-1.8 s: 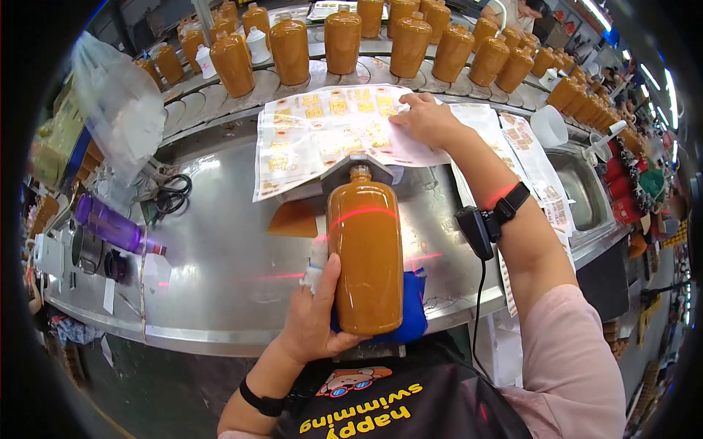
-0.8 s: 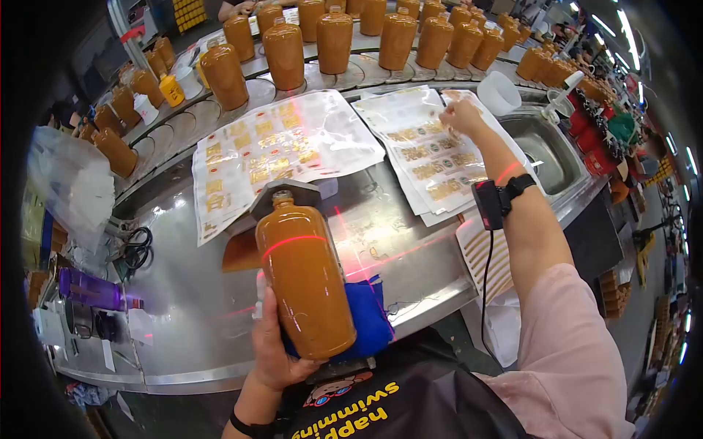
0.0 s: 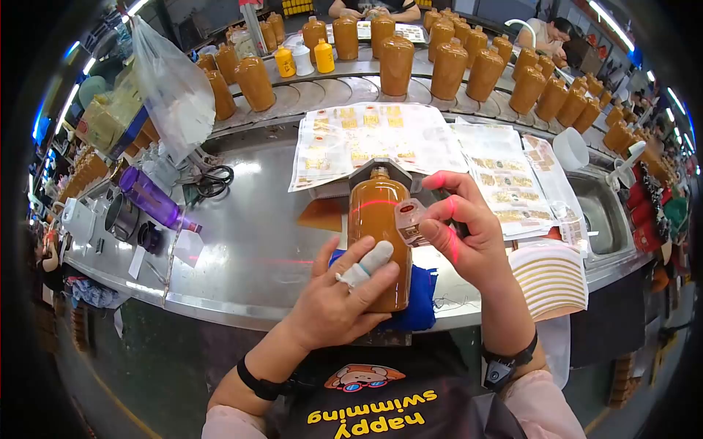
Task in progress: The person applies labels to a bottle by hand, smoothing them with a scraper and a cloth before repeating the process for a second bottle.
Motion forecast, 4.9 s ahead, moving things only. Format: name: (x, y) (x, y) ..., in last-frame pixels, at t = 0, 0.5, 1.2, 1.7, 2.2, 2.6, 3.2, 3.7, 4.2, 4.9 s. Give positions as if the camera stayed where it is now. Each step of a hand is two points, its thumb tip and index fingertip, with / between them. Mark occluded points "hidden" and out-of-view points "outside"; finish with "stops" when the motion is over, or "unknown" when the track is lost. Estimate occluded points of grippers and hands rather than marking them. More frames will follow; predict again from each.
gold character label with red logo: (414, 223) (395, 240) (422, 225) (385, 222) stops
dark green scraper: (459, 228) (448, 249) (468, 213) (417, 201) (415, 200) (418, 214) (423, 234) stops
left hand: (378, 312)/(385, 256) (392, 257)/(389, 245) (379, 311)/(353, 242) (376, 238)/(354, 198) (382, 242)/(355, 195) (379, 237)/(355, 194) (376, 237)/(353, 195) (379, 236)/(354, 195) (379, 199)/(367, 179) (379, 179)/(376, 178)
right hand: (418, 231)/(423, 223) (407, 258)/(410, 237) (428, 221)/(440, 215) (385, 208)/(398, 200) (384, 209)/(394, 197) (408, 191)/(402, 181) (400, 246)/(412, 196) (401, 244)/(413, 195) (398, 247)/(414, 193) (395, 248)/(414, 195)

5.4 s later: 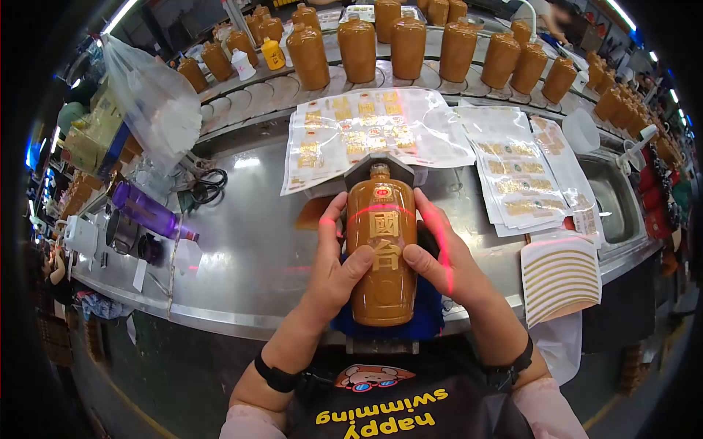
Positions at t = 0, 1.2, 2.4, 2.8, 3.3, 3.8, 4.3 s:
dark green scraper: (427, 240) (427, 241) (427, 218) (421, 217) (428, 241) (427, 242) (433, 216)
left hand: (370, 246)/(347, 197) (372, 222)/(350, 183) (377, 243)/(348, 193) (375, 243)/(347, 193) (374, 223)/(355, 188) stops
right hand: (404, 253)/(417, 195) (399, 256)/(417, 195) (394, 258)/(392, 199) (388, 254)/(384, 204) (399, 279)/(393, 231) (396, 280)/(393, 229) (401, 255)/(393, 203)

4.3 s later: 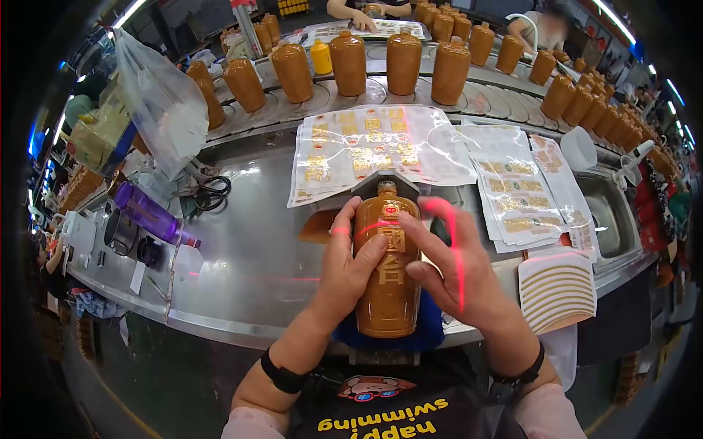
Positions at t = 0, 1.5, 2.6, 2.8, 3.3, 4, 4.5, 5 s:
dark green scraper: (439, 233) (437, 190) (440, 220) (428, 177) (437, 218) (420, 270) (429, 273) (430, 276)
left hand: (380, 237)/(362, 204) (392, 278)/(396, 242) (368, 200)/(379, 180) (342, 204)/(348, 181) (363, 268)/(368, 232) (384, 316)/(386, 259) (404, 323)/(419, 280) (400, 310)/(415, 265)
right hand: (408, 269)/(403, 220) (437, 174)/(434, 159) (431, 207)/(430, 193) (427, 182)/(429, 160) (431, 221)/(438, 201) (425, 256)/(423, 249) (432, 258)/(427, 255) (431, 260)/(426, 255)

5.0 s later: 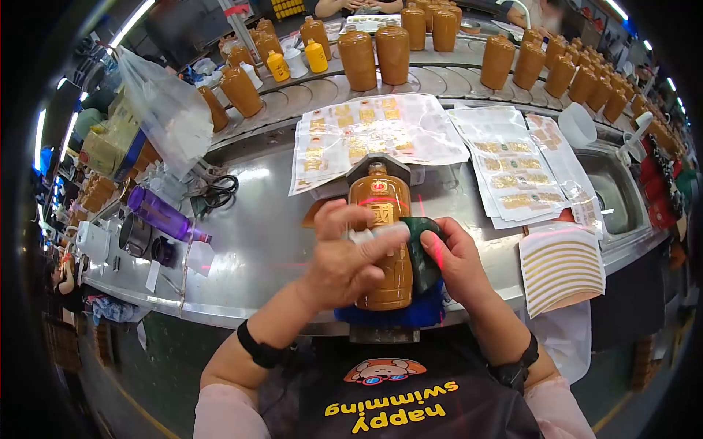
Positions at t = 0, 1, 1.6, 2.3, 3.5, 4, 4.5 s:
gold character label with red logo: (381, 216) (384, 221) (382, 213) (381, 221) (374, 226) (374, 229) (386, 217)
gold band label with green seal: hidden hidden hidden hidden (544, 137) (534, 127) (446, 163)
dark green scraper: (423, 250) (356, 297) (407, 226) (421, 234) hidden hidden hidden
left hand: (388, 277)/(402, 235) (393, 305)/(349, 243) (398, 308)/(379, 219) (379, 294)/(356, 222) (400, 307)/(352, 228) (399, 305)/(351, 235) (338, 232)/(330, 183)
right hand: (423, 234)/(418, 230) (383, 302)/(369, 298) (406, 204)/(409, 204) (418, 214)/(419, 212) (522, 149)/(538, 148) (530, 130)/(533, 128) (468, 139)/(497, 134)

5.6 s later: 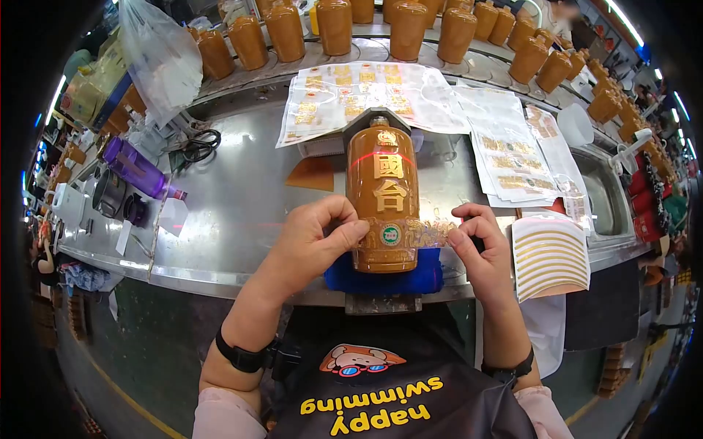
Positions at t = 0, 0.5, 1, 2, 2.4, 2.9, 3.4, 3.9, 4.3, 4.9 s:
amber ceramic bottle: (383, 198) (383, 198) (383, 198) (383, 199) (383, 197) (383, 198) (384, 198) (378, 196) (370, 193) (381, 196)
gold band label with green seal: (402, 234) (398, 234) (391, 234) (387, 235) (388, 233) (388, 235) (386, 234) (379, 230) (382, 231) (386, 231)
dark green scraper: hidden hidden hidden hidden (431, 212) (426, 257) (421, 237) (429, 252) stops
left hand: (365, 227)/(350, 234) (365, 227)/(348, 234) (366, 228)/(347, 231) (375, 246)/(343, 189) (376, 245)/(342, 187) (366, 245)/(343, 189) (377, 276)/(345, 198) (355, 232)/(336, 177) (389, 270)/(374, 210) (397, 275)/(363, 201)
right hand: (450, 236)/(458, 242) (440, 236)/(448, 239) (447, 225)/(449, 218) (403, 250)/(420, 186) (431, 217)/(439, 198) (426, 245)/(427, 236) (437, 248)/(438, 235) (428, 236)/(428, 231) stops

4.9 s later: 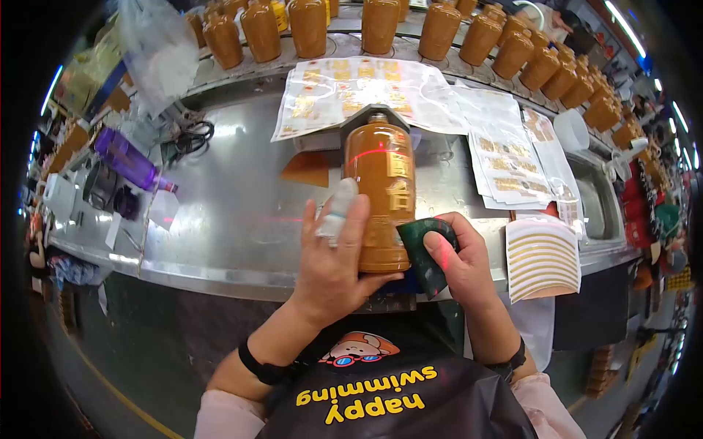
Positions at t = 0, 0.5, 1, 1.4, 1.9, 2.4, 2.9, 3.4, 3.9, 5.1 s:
amber ceramic bottle: (380, 195) (384, 197) (383, 196) (382, 197) (383, 196) (384, 196) (386, 197) (396, 196) (392, 196) (385, 197)
gold character label with red logo: (400, 173) (361, 174) (357, 176) (357, 175) (358, 175) (356, 176) (356, 174) hidden hidden (360, 177)
dark green scraper: (425, 252) (431, 228) (444, 198) (442, 230) (449, 226) (455, 222) (430, 231) (442, 258) (452, 241) (441, 185)
left hand: (394, 275)/(362, 200) (391, 274)/(342, 194) (390, 273)/(339, 195) (391, 272)/(341, 196) (391, 270)/(340, 194) (388, 272)/(341, 197) (390, 273)/(343, 195) (383, 259)/(345, 186) (394, 229)/(357, 162) (387, 271)/(337, 194)
right hand: (425, 236)/(425, 232) (431, 254)/(403, 223) (413, 238)/(430, 221) (414, 241)/(428, 223) (415, 238)/(428, 218) (440, 220)/(442, 204) (434, 219)/(439, 203) (445, 247)/(441, 224) (452, 228)/(452, 209) (431, 191)/(441, 177)

